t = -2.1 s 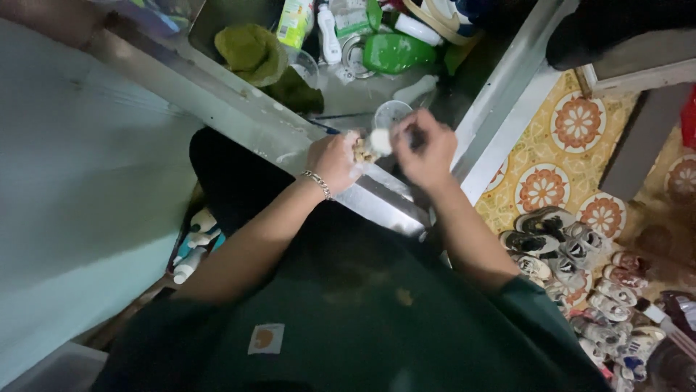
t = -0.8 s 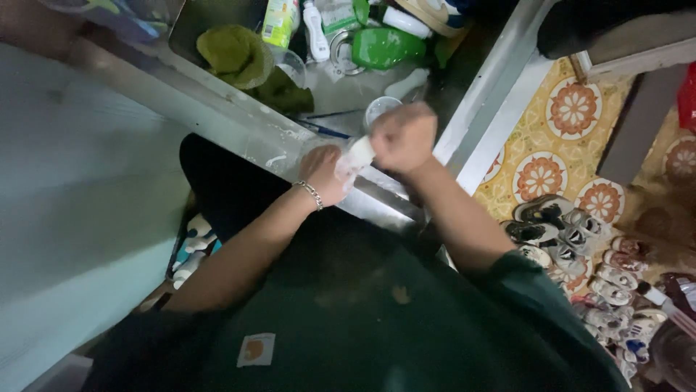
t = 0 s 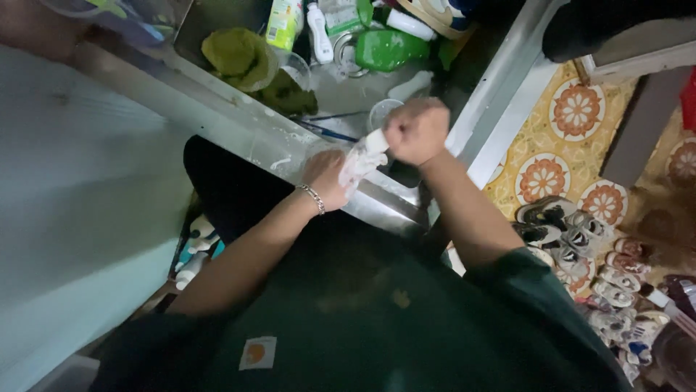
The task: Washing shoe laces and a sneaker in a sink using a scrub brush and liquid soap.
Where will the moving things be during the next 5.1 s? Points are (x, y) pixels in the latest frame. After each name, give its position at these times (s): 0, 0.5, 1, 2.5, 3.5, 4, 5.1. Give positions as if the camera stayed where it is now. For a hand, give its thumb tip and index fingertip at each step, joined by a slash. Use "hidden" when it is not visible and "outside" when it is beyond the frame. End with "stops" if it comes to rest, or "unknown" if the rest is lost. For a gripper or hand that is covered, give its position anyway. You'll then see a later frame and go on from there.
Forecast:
beige shoelaces: (364, 162) (354, 161) (349, 161) (347, 159) (357, 155) (346, 168) (343, 132)
white scrub brush with dark bristles: (377, 142) (376, 143) (369, 150) (366, 146) (381, 135) (362, 158) (396, 88)
left hand: (359, 178)/(348, 171) (355, 175)/(347, 168) (356, 173)/(345, 168) (360, 169)/(349, 162) (357, 170)/(350, 167) (355, 177)/(346, 168) (363, 151)/(344, 117)
right hand: (386, 120)/(399, 134) (387, 123)/(402, 137) (377, 128)/(390, 139) (374, 126)/(384, 137) (388, 112)/(407, 128) (362, 133)/(382, 144) (398, 95)/(416, 101)

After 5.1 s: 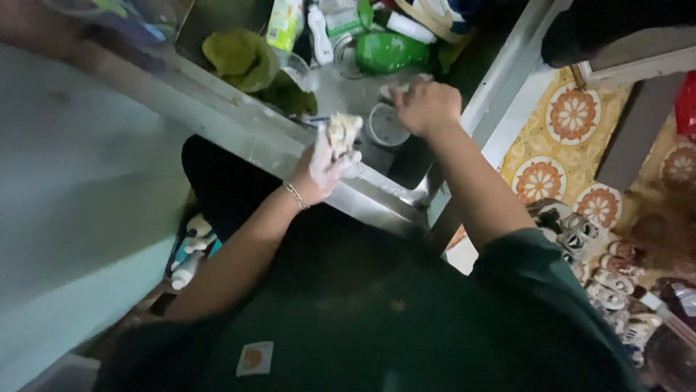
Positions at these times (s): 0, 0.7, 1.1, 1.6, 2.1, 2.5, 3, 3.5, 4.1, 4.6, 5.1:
beige shoelaces: (343, 133) (330, 128) (343, 133) (345, 142) (346, 143) (359, 140) (350, 146) (347, 147) (353, 149) (346, 143) (346, 146)
white scrub brush with dark bristles: (396, 90) (392, 101) (375, 128) (357, 141) (359, 143) (383, 148) (382, 133) (347, 160) (374, 138) (361, 151) (349, 169)
left hand: (362, 152)/(344, 118) (350, 139)/(337, 115) (350, 145)/(337, 106) (359, 153)/(356, 134) (358, 152)/(353, 135) (359, 162)/(356, 144) (359, 149)/(354, 137) (366, 163)/(354, 144) (357, 166)/(355, 146) (358, 156)/(356, 137) (360, 159)/(358, 141)
right hand: (397, 97)/(415, 103) (402, 115)/(403, 101) (378, 139)/(384, 128) (356, 156)/(362, 152) (361, 156)/(368, 150) (376, 151)/(377, 141) (393, 132)/(409, 132) (359, 133)/(372, 147) (383, 115)/(398, 127) (371, 123)/(386, 141) (360, 137)/(379, 156)

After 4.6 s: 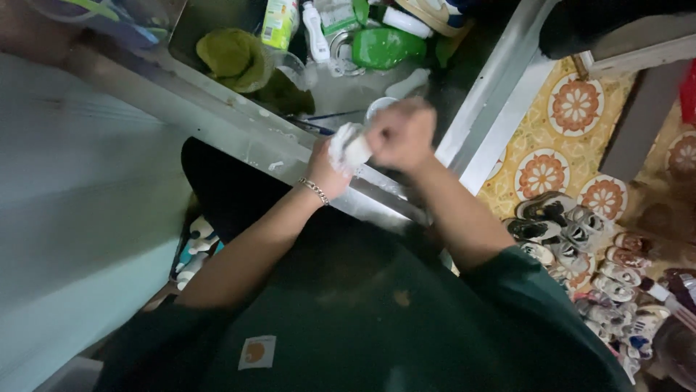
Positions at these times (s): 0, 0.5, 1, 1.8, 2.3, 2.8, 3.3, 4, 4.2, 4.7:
white scrub brush with dark bristles: (359, 150) (347, 168) (351, 165) (351, 157) (368, 145) (374, 136) (368, 137) (350, 155) (368, 141) (364, 131)
left hand: (357, 155)/(354, 136) (359, 158)/(356, 140) (360, 156)/(356, 144) (367, 154)/(359, 141) (358, 157)/(359, 141) (367, 158)/(361, 145) (361, 157)/(356, 145) (353, 168)/(348, 148) (355, 156)/(347, 162) (361, 152)/(349, 145)
right hand: (368, 121)/(384, 139) (357, 136)/(377, 155) (355, 139)/(376, 152) (357, 129)/(374, 144) (374, 117)/(390, 130) (394, 108)/(405, 125) (386, 107)/(399, 127) (364, 123)/(376, 141) (385, 114)/(399, 129) (377, 107)/(392, 120)

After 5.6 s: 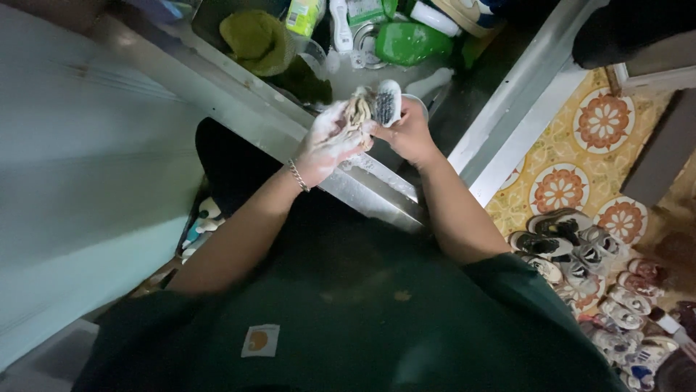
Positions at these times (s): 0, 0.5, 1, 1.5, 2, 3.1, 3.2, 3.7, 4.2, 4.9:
beige shoelaces: (358, 111) (368, 108) (384, 106) (391, 101) (395, 102) (362, 151) (357, 159) (354, 173) (348, 176) (357, 178)
white scrub brush with dark bristles: (386, 107) (404, 97) (417, 87) (437, 89) (438, 84) (382, 106) (391, 103) (369, 120) (419, 100) (378, 117)
left hand: (368, 131)/(364, 100) (344, 121)/(341, 107) (315, 102)/(327, 112) (303, 104)/(306, 127) (347, 124)/(325, 110) (358, 132)/(357, 111) (361, 138)/(360, 118) (358, 136)/(363, 129) (355, 139)/(370, 114) (357, 149)/(362, 142)
right hand: (362, 135)/(371, 110) (381, 114)/(394, 93) (394, 108)/(395, 85) (401, 109)/(415, 80) (403, 106)/(414, 83) (370, 135)/(373, 102) (384, 118)/(384, 100) (373, 126)/(380, 120) (430, 101)/(439, 105) (402, 93)/(403, 115)

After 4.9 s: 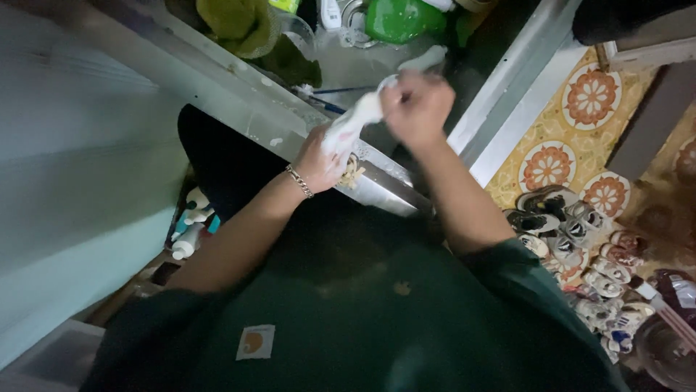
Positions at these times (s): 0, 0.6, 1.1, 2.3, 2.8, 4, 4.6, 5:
beige shoelaces: (350, 170) (347, 171) (343, 173) (343, 164) (348, 115) (324, 81) (342, 77) (335, 74)
white scrub brush with dark bristles: (371, 107) (369, 103) (367, 104) (416, 62) (380, 101) (407, 80) (398, 81) hidden
left hand: (350, 140)/(355, 132) (358, 141)/(356, 132) (354, 142)/(357, 129) (353, 133)/(363, 99) (330, 97)/(332, 62) (331, 73)/(333, 53) (354, 71)/(355, 65) (339, 41)/(345, 60)
right hand: (396, 81)/(397, 104) (392, 73)/(407, 99) (388, 71)/(403, 95) (435, 37)/(444, 74) (355, 154)/(348, 94) (386, 75)/(390, 84) (377, 84)/(386, 86) (364, 108)/(369, 87)

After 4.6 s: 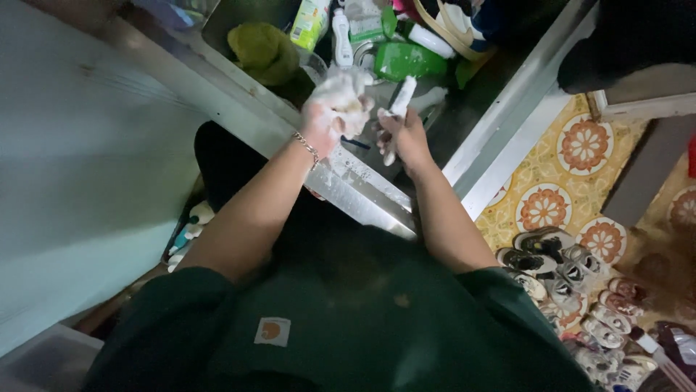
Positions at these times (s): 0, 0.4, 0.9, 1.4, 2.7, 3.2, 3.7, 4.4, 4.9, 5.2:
beige shoelaces: (348, 102) (342, 102) (374, 101) (385, 103) (416, 85) (418, 94) (446, 113) (432, 87) hidden hidden
white, black and blue sneaker: (459, 26) (459, 26) (459, 26) (459, 26) (459, 26) (459, 26) (459, 26) (459, 26) outside outside
left hand: (359, 98)/(361, 93) (348, 73)/(352, 90) (384, 133)/(379, 117) (393, 79)/(392, 76) (414, 68)/(427, 54) (405, 53)/(433, 47) (389, 51)/(401, 43) (393, 69)/(389, 68) (349, 3)/outside outside
right hand: (380, 113)/(388, 115) (367, 134)/(372, 116) (388, 75)/(368, 75) (393, 64)/(384, 80) (402, 100)/(419, 69) (386, 108)/(422, 79) (443, 98)/(447, 93) (419, 99)/(433, 91) (451, 45)/(457, 37) (429, 48)/(436, 47)

